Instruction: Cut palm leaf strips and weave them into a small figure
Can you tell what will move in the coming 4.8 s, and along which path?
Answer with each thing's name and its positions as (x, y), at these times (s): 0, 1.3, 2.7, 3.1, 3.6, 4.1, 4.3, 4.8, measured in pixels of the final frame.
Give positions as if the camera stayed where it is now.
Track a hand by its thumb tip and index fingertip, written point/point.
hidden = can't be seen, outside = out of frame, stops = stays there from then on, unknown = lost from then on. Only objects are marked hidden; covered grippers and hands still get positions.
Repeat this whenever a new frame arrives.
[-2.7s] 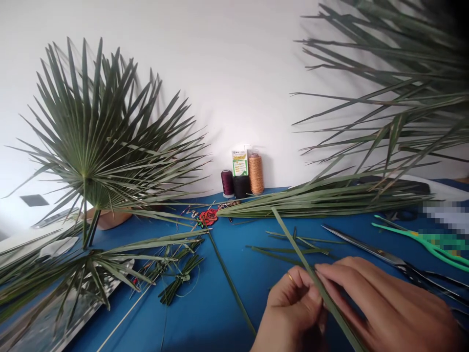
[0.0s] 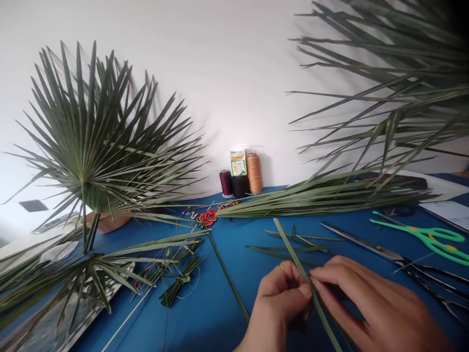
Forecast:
green palm leaf strip: (311, 286) (311, 283) (396, 332) (392, 327) (303, 270) (299, 285) (302, 290) (313, 286)
left hand: (317, 283)/(304, 294) (313, 271)/(301, 280) (302, 262)/(306, 266) (301, 258)/(304, 266) (297, 242)/(287, 240) (302, 253)/(294, 259) (300, 251)/(292, 257) (310, 265)/(310, 265)
right hand: (323, 283)/(313, 288) (330, 289)/(316, 292) (303, 258)/(301, 260) (306, 258)/(305, 264) (323, 280)/(311, 281) (319, 287)/(307, 294) (317, 286)/(308, 295) (321, 271)/(318, 278)

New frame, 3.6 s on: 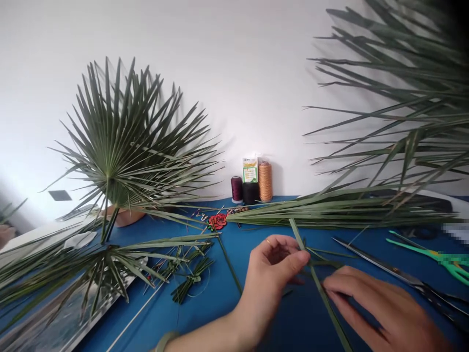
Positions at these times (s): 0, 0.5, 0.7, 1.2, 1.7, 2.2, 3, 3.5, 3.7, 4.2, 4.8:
green palm leaf strip: (317, 281) (313, 295) (315, 300) (327, 297) (334, 297) (334, 296) (341, 304) (341, 303) (351, 307) (380, 333) (384, 344)
left hand: (313, 253)/(301, 251) (317, 264)/(308, 269) (314, 262)/(306, 267) (325, 276)/(324, 276) (324, 276)/(321, 283) (325, 277)/(321, 285) (339, 300)/(342, 307) (311, 255)/(317, 263) (344, 305)/(349, 309) outside outside
right hand: (336, 294)/(323, 293) (332, 300)/(319, 306) (331, 299)/(321, 306) (335, 284)/(331, 291) (335, 285)/(328, 289) (336, 285)/(329, 288) (340, 289)/(331, 290) (330, 271)/(327, 280) (335, 257)/(330, 263) (345, 239)/(341, 241) (347, 235)/(345, 239)

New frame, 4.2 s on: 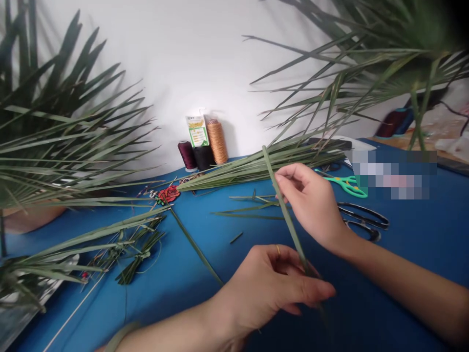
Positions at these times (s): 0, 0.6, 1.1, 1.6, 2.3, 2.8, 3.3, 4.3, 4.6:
green palm leaf strip: (295, 240) (297, 245) (258, 232) (260, 232) (265, 234) (267, 234) (268, 236) (263, 244) (268, 245)
left hand: (341, 294)/(322, 282) (329, 287)/(321, 286) (244, 186)/(253, 186) (256, 200)/(251, 209) (256, 209)/(254, 219) (257, 215)/(255, 226) (261, 224)/(262, 230) (255, 207)/(261, 209) (253, 201)/(249, 217)
right hand: (279, 175)/(276, 178) (281, 172)/(279, 176) (265, 202)/(263, 209) (266, 211)/(262, 219) (269, 216)/(261, 217) (273, 224)/(260, 219) (275, 225)/(261, 221) (269, 222)/(265, 233) (270, 217)/(264, 225)

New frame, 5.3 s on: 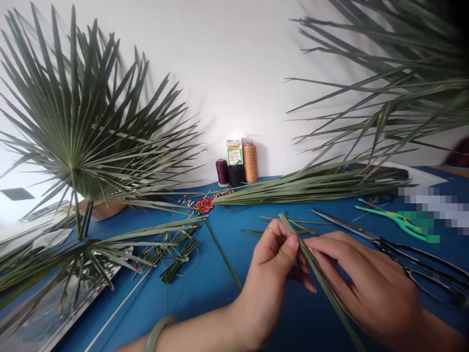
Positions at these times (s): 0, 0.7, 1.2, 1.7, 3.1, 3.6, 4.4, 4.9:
left hand: (297, 234)/(298, 249) (303, 243)/(302, 259) (301, 246)/(302, 263) (302, 248)/(301, 265) (299, 235)/(295, 244) (296, 236)/(293, 250) (295, 240)/(297, 253) (303, 246)/(297, 259)
right hand: (315, 253)/(303, 249) (316, 257)/(304, 248) (316, 251)/(310, 250) (315, 251)/(309, 254) (311, 248)/(307, 258) (311, 249)/(305, 256) stops

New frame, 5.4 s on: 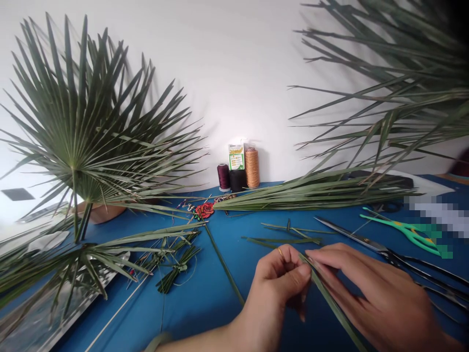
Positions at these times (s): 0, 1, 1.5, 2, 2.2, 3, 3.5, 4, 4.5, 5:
green palm leaf strip: (328, 295) (301, 238) (333, 292) (291, 288) (290, 273) (293, 276) (294, 276) stops
left hand: (324, 272)/(310, 285) (232, 205)/(231, 206) (270, 203)/(269, 210) (314, 250)/(319, 262) (307, 242)/(305, 251) (310, 259)/(304, 265) (308, 254)/(303, 259) (304, 246)/(306, 262) (296, 239)/(308, 262) (291, 234)/(306, 260)
right hand: (321, 263)/(309, 262) (329, 253)/(317, 253) (344, 255)/(347, 276) (308, 222)/(298, 222) (304, 207)/(297, 220) (294, 229)/(297, 243) (293, 228)/(295, 242) (292, 233)/(299, 248) (292, 230)/(299, 246) (296, 233)/(303, 249)

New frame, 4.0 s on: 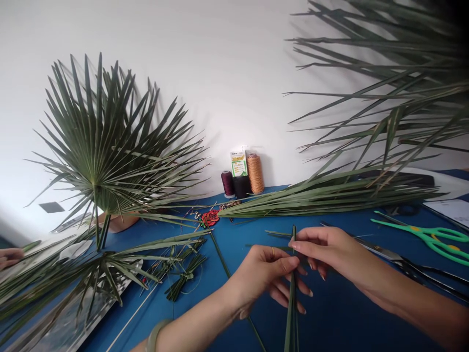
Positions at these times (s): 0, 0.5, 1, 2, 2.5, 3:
green palm leaf strip: (292, 290) (293, 284) (294, 288) (283, 298) (301, 248) (330, 278)
left hand: (301, 258)/(306, 274) (293, 251)/(307, 274) (288, 246)/(304, 272) (302, 284)/(297, 284) (280, 310)/(283, 308) (305, 270)/(305, 278)
right hand: (290, 244)/(298, 259) (288, 242)/(297, 258) (293, 244)/(301, 261) (294, 229)/(302, 244) (321, 199)/(321, 203) (291, 233)/(301, 252)

